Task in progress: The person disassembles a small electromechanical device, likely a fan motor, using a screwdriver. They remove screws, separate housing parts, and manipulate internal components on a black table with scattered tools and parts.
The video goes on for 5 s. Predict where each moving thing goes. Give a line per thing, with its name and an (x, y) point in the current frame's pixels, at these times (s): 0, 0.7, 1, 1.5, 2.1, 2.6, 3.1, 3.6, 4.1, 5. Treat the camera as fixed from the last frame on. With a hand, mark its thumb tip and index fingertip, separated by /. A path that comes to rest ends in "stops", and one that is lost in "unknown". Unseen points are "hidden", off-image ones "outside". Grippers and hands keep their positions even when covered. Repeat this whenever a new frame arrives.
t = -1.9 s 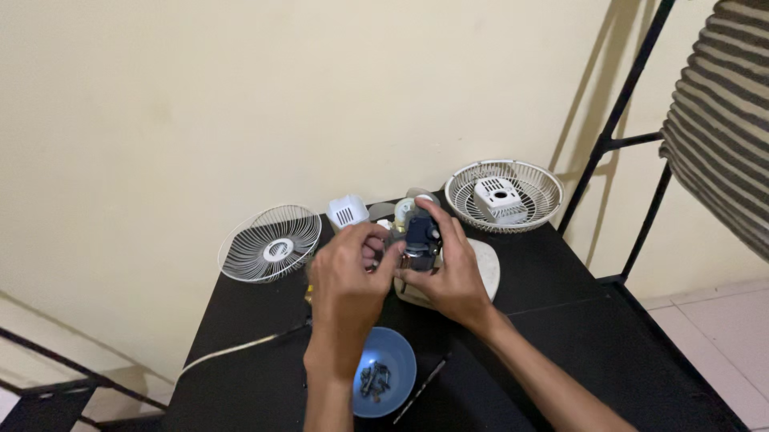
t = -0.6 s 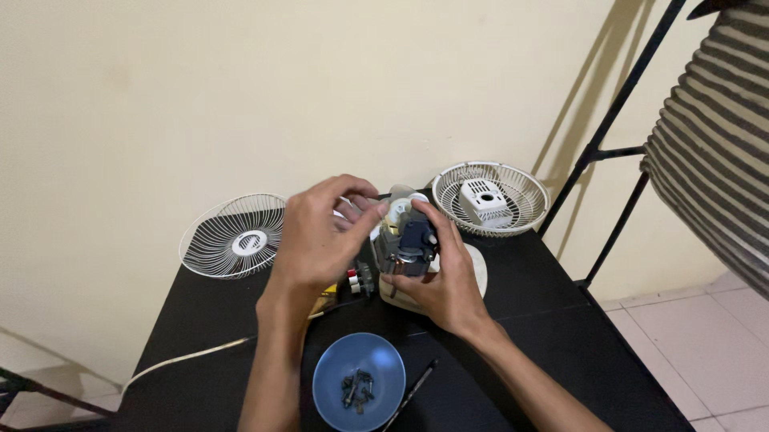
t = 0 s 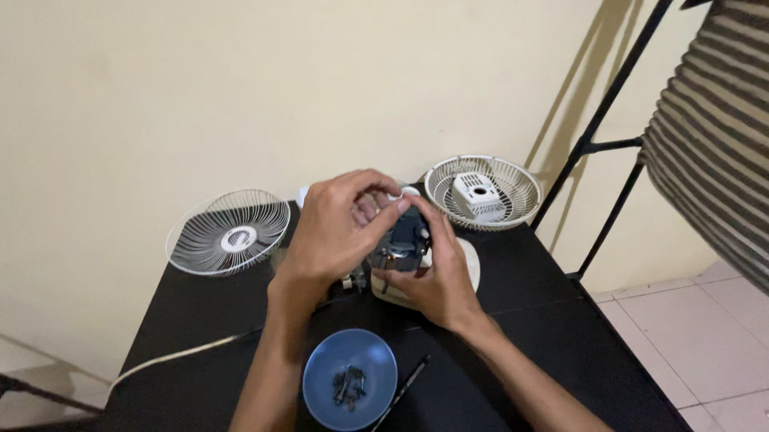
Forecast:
fan motor assembly: (402, 238) (394, 236) (392, 234) (391, 238) (392, 237) (391, 246) stops
left hand: (403, 205)/(395, 192) (342, 308)/(337, 310) (328, 351)/(325, 350) (338, 351)/(338, 356) (349, 366)/(344, 346) (367, 253)/(361, 248) (380, 241)/(374, 226) (380, 237)/(378, 228) (386, 238)/(377, 225) (376, 238)/(381, 225)
right hand: (377, 275)/(410, 194) (373, 275)/(404, 194) (373, 276)/(403, 194) (373, 277)/(402, 195) (373, 279)/(402, 196) (370, 281)/(395, 201) (372, 281)/(391, 203) (373, 280)/(390, 205) (371, 281)/(403, 197) (373, 283)/(396, 209)

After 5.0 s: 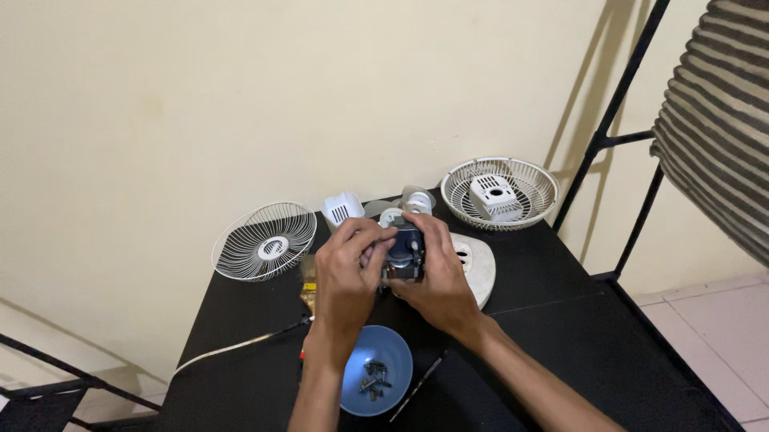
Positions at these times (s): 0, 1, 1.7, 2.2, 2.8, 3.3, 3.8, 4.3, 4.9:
fan motor assembly: (402, 250) (404, 252) (404, 250) (402, 253) (399, 253) (399, 259) (407, 258) (420, 266) (425, 273)
left hand: (388, 239)/(393, 228) (387, 242)/(393, 226) (392, 244)/(391, 219) (393, 239)/(389, 231) (388, 242)/(386, 230) (382, 243)/(378, 227) (355, 272)/(348, 255) (323, 321)/(318, 300) (318, 352)/(316, 332)
right hand: (391, 281)/(408, 212) (388, 279)/(408, 214) (388, 279)/(409, 214) (387, 282)/(407, 217) (387, 282)/(405, 217) (388, 288)/(410, 219) (400, 292)/(421, 216) (407, 295)/(435, 228) (413, 299)/(445, 237)

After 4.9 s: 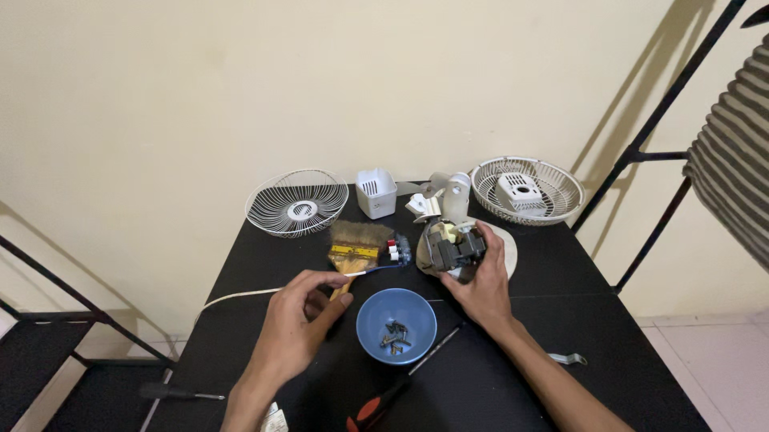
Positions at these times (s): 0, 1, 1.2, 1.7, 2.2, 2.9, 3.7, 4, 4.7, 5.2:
fan motor assembly: (454, 246) (445, 251) (443, 253) (438, 257) (436, 257) (433, 259) (431, 263) stops
left hand: (347, 301)/(346, 283) (342, 314)/(341, 306) (341, 317)/(340, 309) (341, 319)/(340, 311) (340, 319)/(342, 310) (432, 300)/(419, 237) (423, 291)/(412, 243) stops
right hand: (437, 269)/(480, 214) (437, 279)/(467, 230) (437, 281)/(464, 233) (435, 285)/(460, 236) (428, 285)/(455, 240) (425, 284)/(451, 236) (419, 291)/(454, 236) (418, 299)/(464, 235) (422, 305)/(461, 236) (469, 338)/(482, 301)

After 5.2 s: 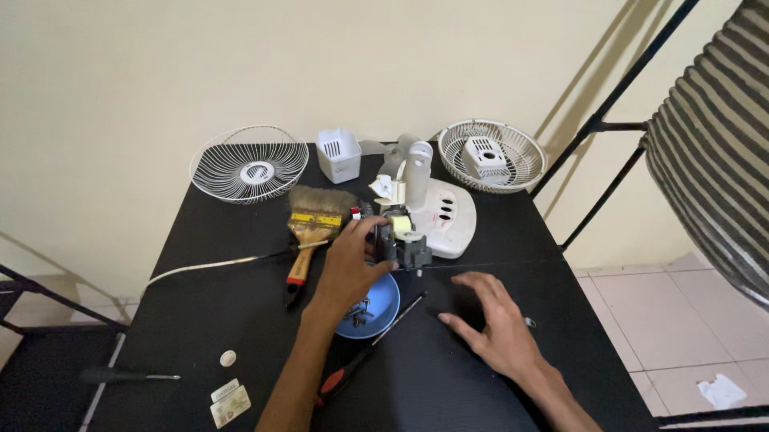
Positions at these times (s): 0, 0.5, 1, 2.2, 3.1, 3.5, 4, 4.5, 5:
small metal link arm: (529, 322) (529, 322) (529, 322) hidden (510, 317) (497, 314) (495, 308) (506, 311) (506, 311)
left hand: (396, 270)/(385, 222) (396, 269)/(384, 223) (391, 271)/(384, 228) (393, 270)/(381, 224) (386, 270)/(369, 210) stops
right hand: (443, 318)/(457, 280) (395, 311)/(384, 298) (387, 312)/(363, 298) (493, 318)/(494, 306) (520, 327)/(512, 309) (505, 322)/(508, 314) (497, 315)/(495, 300) (462, 330)/(464, 315) (383, 318)/(379, 307)

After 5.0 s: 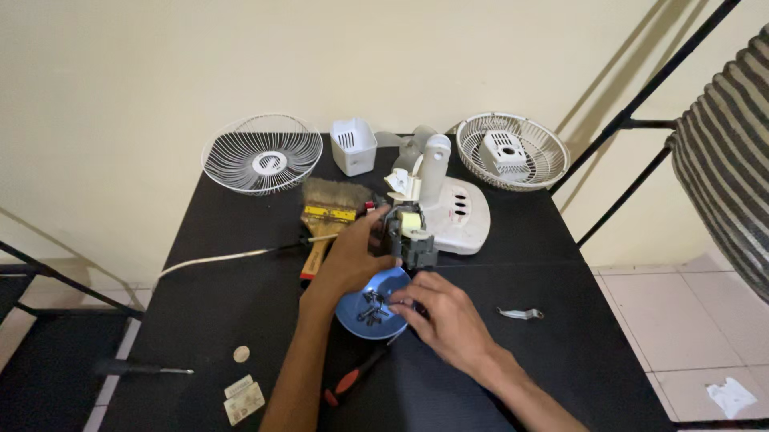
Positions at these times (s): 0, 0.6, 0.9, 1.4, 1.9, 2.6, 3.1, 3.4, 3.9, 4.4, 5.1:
fan motor assembly: (410, 239) (411, 239) (411, 239) (418, 231) (424, 227) (422, 227) (414, 226) (397, 222) (398, 226) (423, 237) (436, 248)
small metal link arm: (520, 314) (520, 314) (520, 314) (520, 314) (520, 314) (520, 314) (520, 314) (520, 314) (520, 314) (520, 306) (527, 205)
left hand: (398, 265)/(386, 206) (397, 269)/(386, 210) (401, 267)/(387, 210) (416, 258)/(390, 209) (425, 253)/(396, 199) (420, 260)/(390, 194) (408, 253)/(398, 199) (377, 231)/(389, 204) (385, 248)/(385, 203) (424, 273)/(402, 203) (440, 281)/(403, 207)
right hand: (398, 311)/(394, 299) (439, 274)/(449, 223) (415, 285)/(427, 213) (416, 261)/(424, 224) (427, 252)/(426, 223) (431, 252)/(427, 228) (462, 195)/(439, 207) (424, 207)/(424, 191) (487, 289)/(480, 258) (516, 322)/(522, 316) (510, 213)/(493, 205)

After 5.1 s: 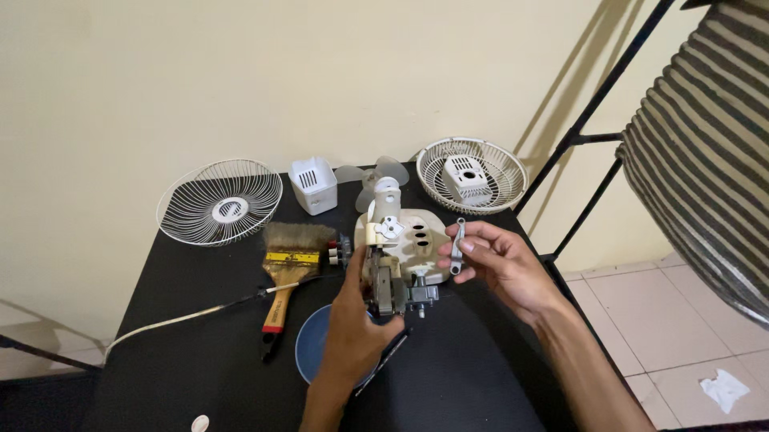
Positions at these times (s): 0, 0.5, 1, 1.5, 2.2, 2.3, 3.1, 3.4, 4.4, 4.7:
fan motor assembly: (395, 283) (396, 283) (393, 282) (389, 283) (386, 283) (386, 283) (382, 274) (377, 274) (392, 277) (390, 281)
small metal link arm: (458, 246) (438, 231) (410, 233) (384, 236) (359, 242) (359, 241) (357, 239) (364, 239) stops
left hand: (403, 317)/(359, 244) (400, 316)/(355, 240) (401, 312)/(358, 238) (399, 313)/(357, 245) (396, 313)/(354, 242) (395, 314)/(354, 241) (375, 308)/(359, 240) (367, 310)/(362, 244) (403, 316)/(362, 233) (404, 316)/(362, 234)
right hand: (464, 241)/(448, 234) (447, 228)/(432, 223) (415, 249)/(416, 240) (403, 257)/(408, 249) (393, 253)/(388, 233) (397, 250)/(393, 234) (390, 245)/(398, 240) (400, 247)/(397, 245) (408, 246)/(406, 243) (401, 253)/(398, 242)

